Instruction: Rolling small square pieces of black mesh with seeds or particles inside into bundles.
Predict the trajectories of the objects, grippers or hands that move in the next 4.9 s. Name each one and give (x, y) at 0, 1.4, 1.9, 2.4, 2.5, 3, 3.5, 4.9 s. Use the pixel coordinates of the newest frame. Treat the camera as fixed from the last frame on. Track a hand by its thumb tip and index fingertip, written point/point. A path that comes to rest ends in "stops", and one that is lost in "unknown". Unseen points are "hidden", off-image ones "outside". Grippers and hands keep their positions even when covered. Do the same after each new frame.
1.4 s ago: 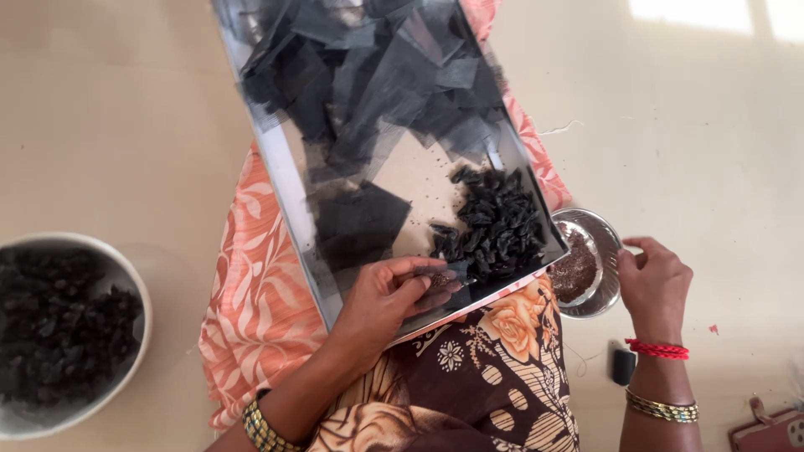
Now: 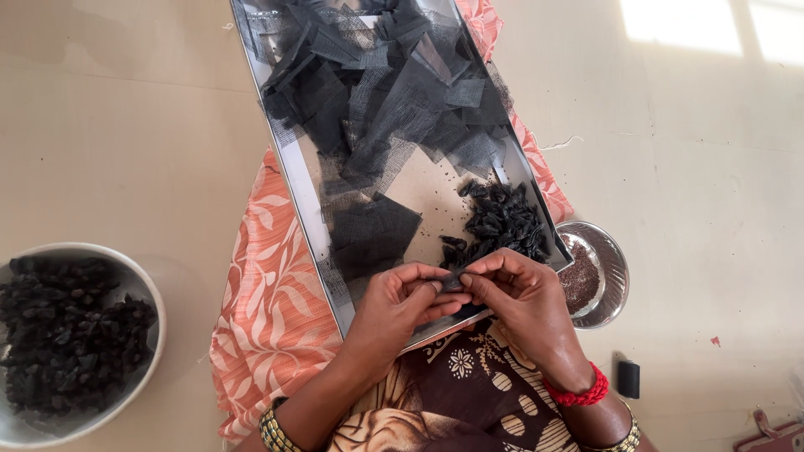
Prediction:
black mesh piece with seeds: (452, 282) (455, 290) (462, 284) (463, 290) (463, 290) (459, 287) (459, 287) (466, 291)
left hand: (437, 281)/(454, 279) (448, 294)/(445, 280) (448, 295)/(448, 274) (455, 295)/(456, 286) (455, 293)/(454, 286) (455, 294)/(457, 286) (455, 295)/(458, 283) (462, 293)/(468, 289)
right hand: (471, 281)/(468, 275) (462, 294)/(459, 278) (471, 289)/(465, 281) (463, 299)/(456, 286) (465, 299)/(456, 284) (468, 294)/(459, 286) (470, 290)/(461, 281) (478, 303)/(466, 288)

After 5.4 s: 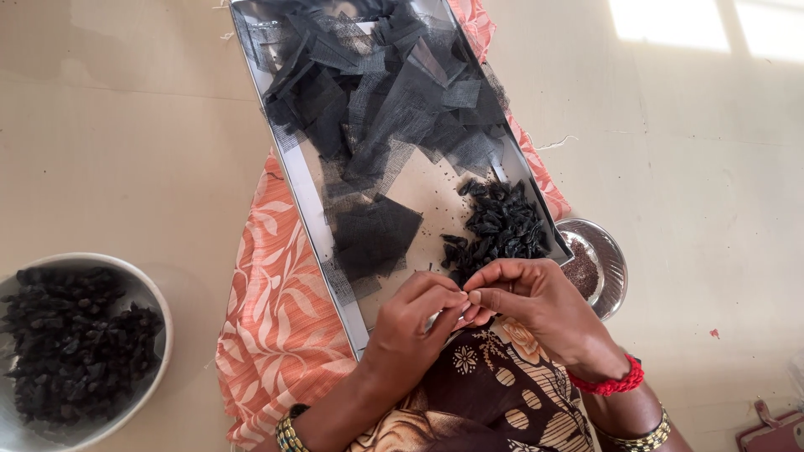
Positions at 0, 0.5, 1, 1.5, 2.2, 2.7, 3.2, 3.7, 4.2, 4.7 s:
black mesh piece with seeds: (466, 296) (459, 291) (464, 297) (466, 296) (465, 292) (529, 248) hidden hidden hidden hidden
black mesh square: hidden hidden hidden hidden hidden hidden hidden hidden (405, 214) (410, 245)
black mesh square: hidden hidden hidden hidden hidden hidden hidden hidden (414, 209) (423, 239)
left hand: (465, 307)/(462, 301) (452, 294)/(459, 290) (458, 307)/(457, 300) (458, 296)/(463, 293) (457, 299)/(462, 296) (443, 281)/(450, 270) (421, 265)/(423, 253) (418, 264)/(414, 247) (411, 262)/(403, 239) (409, 255)/(423, 249)
right hand: (477, 295)/(465, 292) (470, 300)/(460, 290) (474, 298)/(463, 294) (476, 296)/(469, 288) (478, 295)/(471, 291) (529, 253)/(524, 243) (435, 225)/(436, 210) (440, 214)/(441, 207) (437, 217)/(442, 207) (454, 247)/(450, 241)

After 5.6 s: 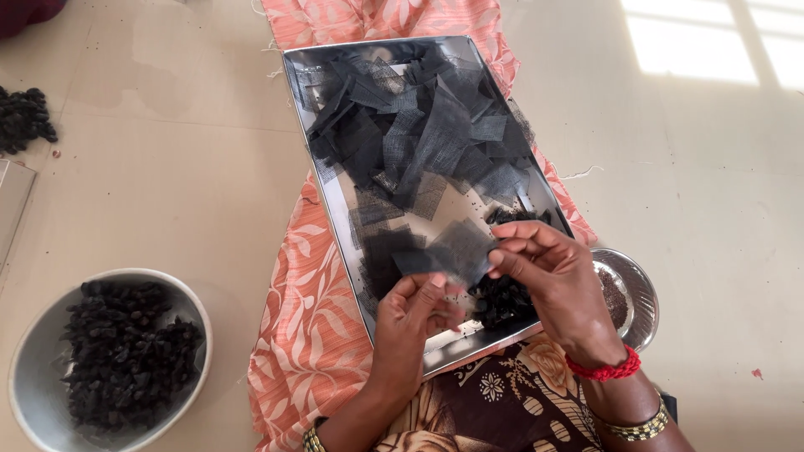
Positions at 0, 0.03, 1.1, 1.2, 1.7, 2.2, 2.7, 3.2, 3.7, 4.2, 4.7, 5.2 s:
black mesh square: (427, 264) (427, 264) (448, 275) (453, 276) (474, 309) (488, 318) (483, 313) (477, 318) (474, 314) (481, 320) stops
left hand: (435, 278)/(446, 287) (436, 278)/(446, 283) (444, 286)/(442, 291) (453, 290)/(450, 292) (465, 301)/(470, 299) (479, 310)/(482, 313) (470, 301)/(482, 300) (470, 305)/(483, 304) (469, 310)/(484, 307) (474, 317)/(490, 312) (478, 320)/(495, 318) (477, 314)/(495, 312)
right hand: (500, 255)/(497, 236) (498, 258)/(494, 238) (479, 269)/(469, 251) (477, 286)/(467, 267) (629, 243)/(624, 235) (582, 295)/(580, 280) (571, 311)/(571, 306) (572, 323)/(576, 320) (591, 327)/(589, 320) (593, 309)/(580, 295) (496, 327)/(484, 314) (637, 291)/(638, 282)

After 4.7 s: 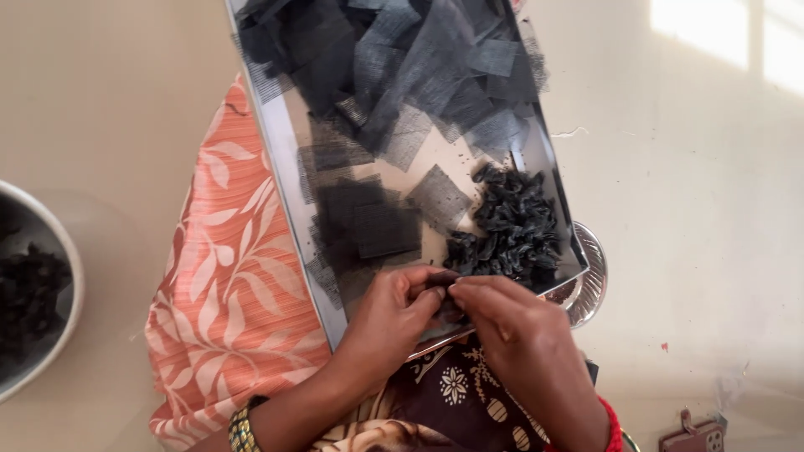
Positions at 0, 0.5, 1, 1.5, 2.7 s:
right hand: (468, 307)/(457, 290) (600, 266)/(602, 257) (529, 286)/(537, 282) (651, 273)/(649, 261) (631, 265)/(629, 251)

